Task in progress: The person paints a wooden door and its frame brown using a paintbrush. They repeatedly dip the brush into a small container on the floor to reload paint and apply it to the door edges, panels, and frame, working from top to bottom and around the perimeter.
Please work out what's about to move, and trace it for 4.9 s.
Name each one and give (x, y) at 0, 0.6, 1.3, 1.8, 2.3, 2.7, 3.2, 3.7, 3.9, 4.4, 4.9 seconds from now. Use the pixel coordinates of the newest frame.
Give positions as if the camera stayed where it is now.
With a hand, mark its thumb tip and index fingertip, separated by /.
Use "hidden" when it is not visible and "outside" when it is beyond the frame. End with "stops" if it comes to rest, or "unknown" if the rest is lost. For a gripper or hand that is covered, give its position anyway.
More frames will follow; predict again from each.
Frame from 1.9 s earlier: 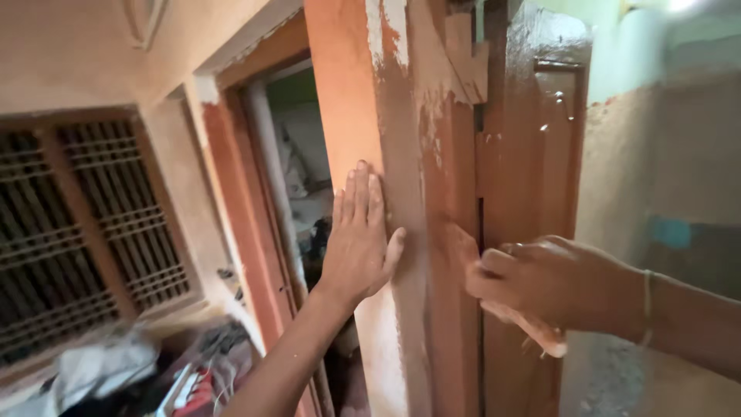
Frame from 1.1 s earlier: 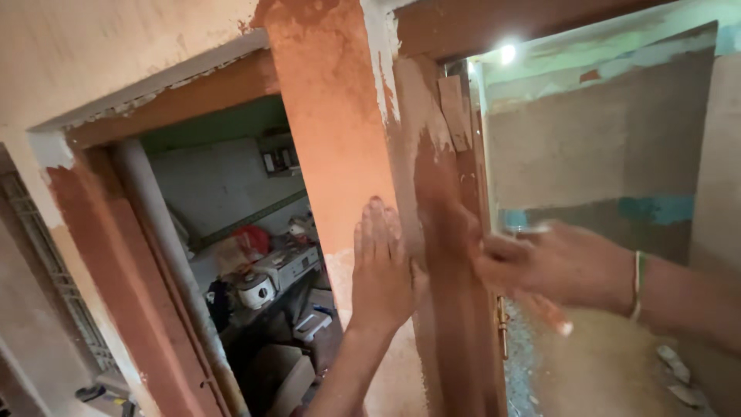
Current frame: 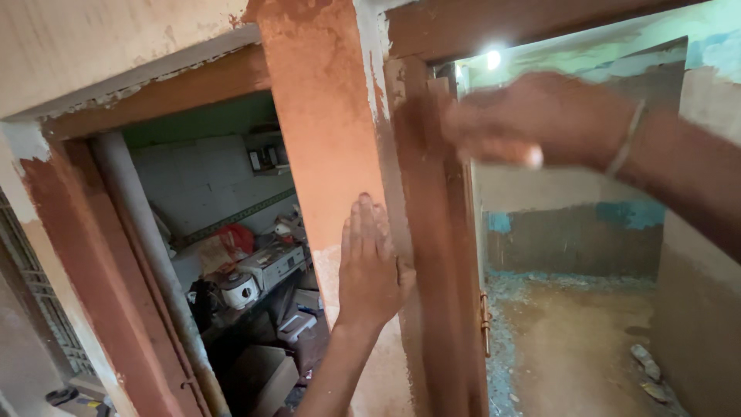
wooden-handled paintbrush: (463, 134) (477, 218) (468, 232) (466, 222) (471, 257) (459, 189) (448, 206) (457, 192) (434, 163) (422, 163) (436, 214)
left hand: (401, 263)/(374, 206) (391, 266)/(363, 205) (382, 264)/(356, 202) (383, 267)/(356, 203) (381, 264)/(356, 202) (371, 264)/(346, 202) (383, 219)/(347, 160) (378, 191)/(340, 127) (377, 190)/(340, 127) (368, 190)/(330, 130) (370, 194)/(334, 133)
right hand: (470, 150)/(473, 146) (492, 227)/(478, 216) (488, 262)/(471, 243) (489, 251)/(481, 235) (487, 255)/(448, 227) (498, 238)/(487, 223) (475, 244)/(458, 222) (490, 229)/(471, 209) (466, 201)/(433, 174) (453, 204)/(433, 185) (447, 228)/(426, 213)

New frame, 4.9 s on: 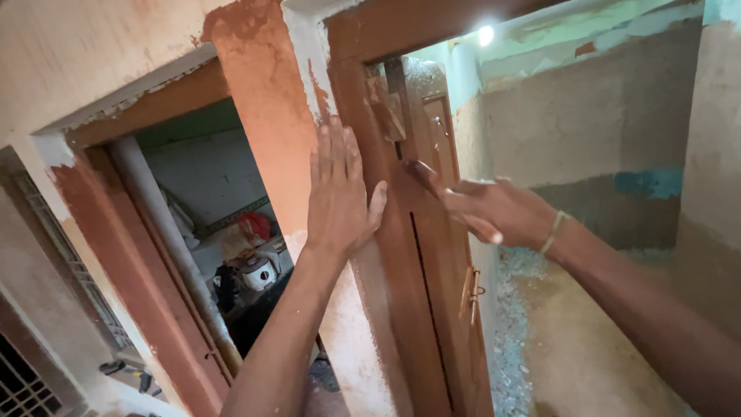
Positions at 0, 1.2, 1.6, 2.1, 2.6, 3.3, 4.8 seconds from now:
wooden-handled paintbrush: (446, 197) (434, 178) (434, 184) (449, 200) (434, 142) (490, 100) (412, 137)
left hand: (382, 182)/(344, 128) (388, 190)/(353, 138) (383, 191)/(351, 136) (376, 194)/(345, 139) (372, 186)/(339, 132) (371, 186)/(338, 132) (358, 183)/(322, 131)
right hand: (457, 209)/(437, 196) (463, 219)/(452, 209) (468, 226)/(448, 212) (461, 217)/(451, 207) (430, 161)/(441, 149) (489, 95)/(502, 99) (406, 150)/(407, 136)

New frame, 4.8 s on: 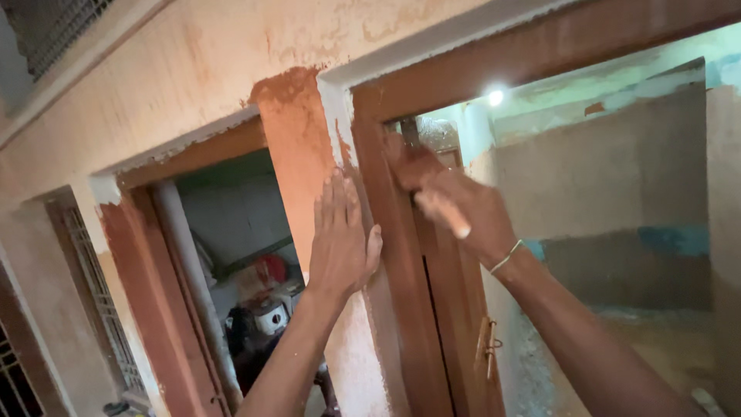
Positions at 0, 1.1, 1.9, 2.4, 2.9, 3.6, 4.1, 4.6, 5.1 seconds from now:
wooden-handled paintbrush: (426, 189) (456, 416) outside outside outside outside outside (444, 358) outside
left hand: (375, 229)/(345, 181) (396, 337)/(368, 289) (402, 404)/(373, 352) outside/(406, 386) outside/(413, 389) outside outside outside/(360, 412) outside/(365, 416)
right hand: (421, 200)/(421, 188) outside/(440, 404) outside outside outside outside outside (431, 377)/(430, 351) outside

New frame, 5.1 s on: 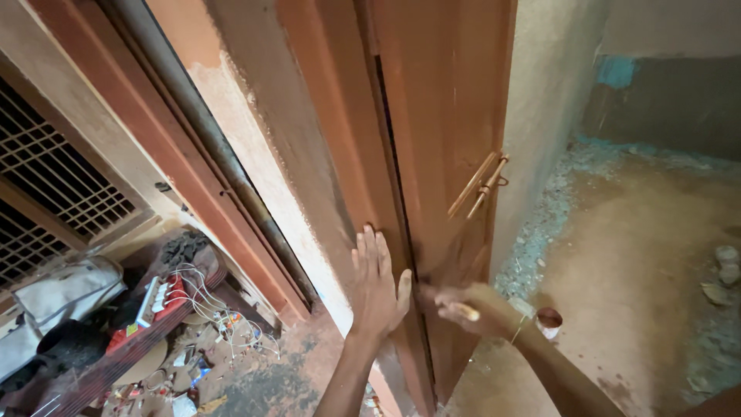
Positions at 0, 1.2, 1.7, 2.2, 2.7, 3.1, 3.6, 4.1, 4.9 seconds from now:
wooden-handled paintbrush: (446, 302) (393, 287) (346, 245) (393, 343) (402, 313) (404, 280) (387, 342) (430, 227) (425, 183)
left hand: (408, 268)/(378, 228) (363, 294)/(324, 262) (326, 326)/(279, 301) (327, 320)/(285, 295) (352, 321)/(310, 292) (352, 311)/(306, 289) (333, 335)/(279, 324) (318, 329)/(267, 311) (274, 302)/(210, 279)
right hand: (434, 312)/(431, 301) (386, 312)/(381, 294) (349, 272)/(338, 256) (372, 360)/(360, 347) (384, 310)/(381, 305) (398, 293)/(383, 281) (372, 353)/(367, 343) (412, 218)/(409, 213) (408, 189)/(411, 186)

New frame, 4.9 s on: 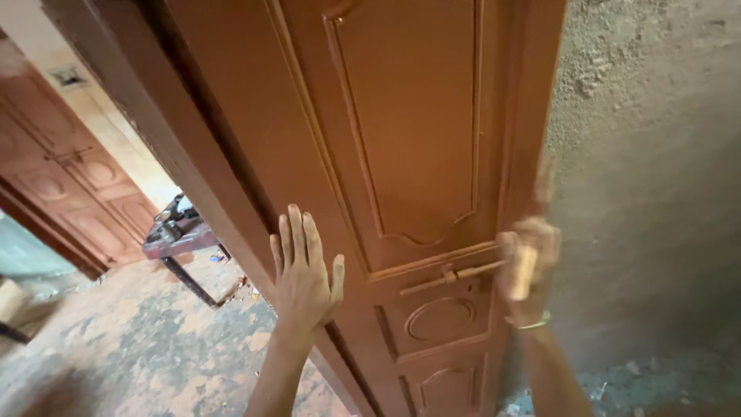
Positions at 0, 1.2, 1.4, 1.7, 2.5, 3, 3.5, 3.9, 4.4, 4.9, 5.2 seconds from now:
wooden-handled paintbrush: (533, 232) (363, 146) (544, 66) (549, 55) outside (280, 70) (344, 219) outside (382, 286) outside (428, 180)
left hand: (339, 256)/(304, 214) (256, 181)/(196, 128) (285, 149)/(225, 88) (307, 117)/(259, 50) (250, 73)/outside (209, 94)/(121, 17) (229, 101)/(150, 28) (230, 93)/(154, 18) (258, 115)/(195, 47) (284, 100)/(224, 26) (309, 108)/(257, 38)
right hand: (506, 228)/(516, 226) (351, 165)/(352, 166) (537, 65)/(539, 51) (521, 46)/(528, 36) outside (285, 91)/(260, 66) (355, 222)/(348, 215) (317, 28)/(294, 4) (400, 288)/(388, 279) outside (473, 207)/(436, 179)

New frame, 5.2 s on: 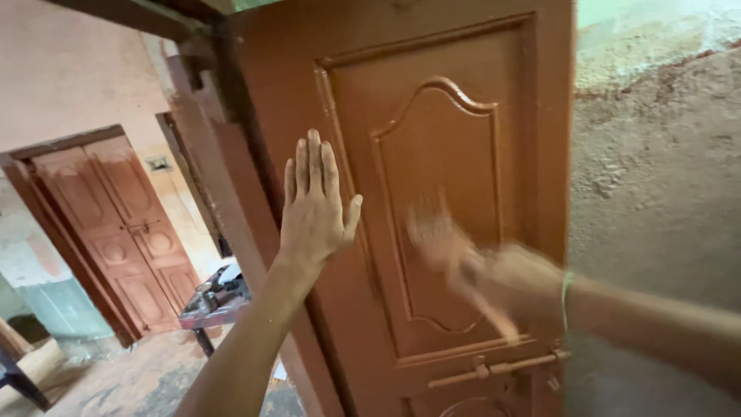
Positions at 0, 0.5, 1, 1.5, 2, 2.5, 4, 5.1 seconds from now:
wooden-handled paintbrush: (461, 266) (542, 127) (574, 375) (620, 217) (589, 358) (550, 388) (540, 383) outside
left hand: (357, 197)/(322, 144) (396, 200)/(365, 144) (424, 220)/(396, 166) (403, 260)/(373, 210) (407, 309)/(377, 259) (401, 336)/(373, 288) (364, 384)/(338, 342) (364, 392)/(336, 351)
right hand: (507, 297)/(469, 266) (544, 150)/(521, 138) (591, 377)/(550, 356) (608, 228)/(600, 221) (585, 366)/(556, 339) (566, 414)/(540, 388) (514, 380)/(524, 370) outside

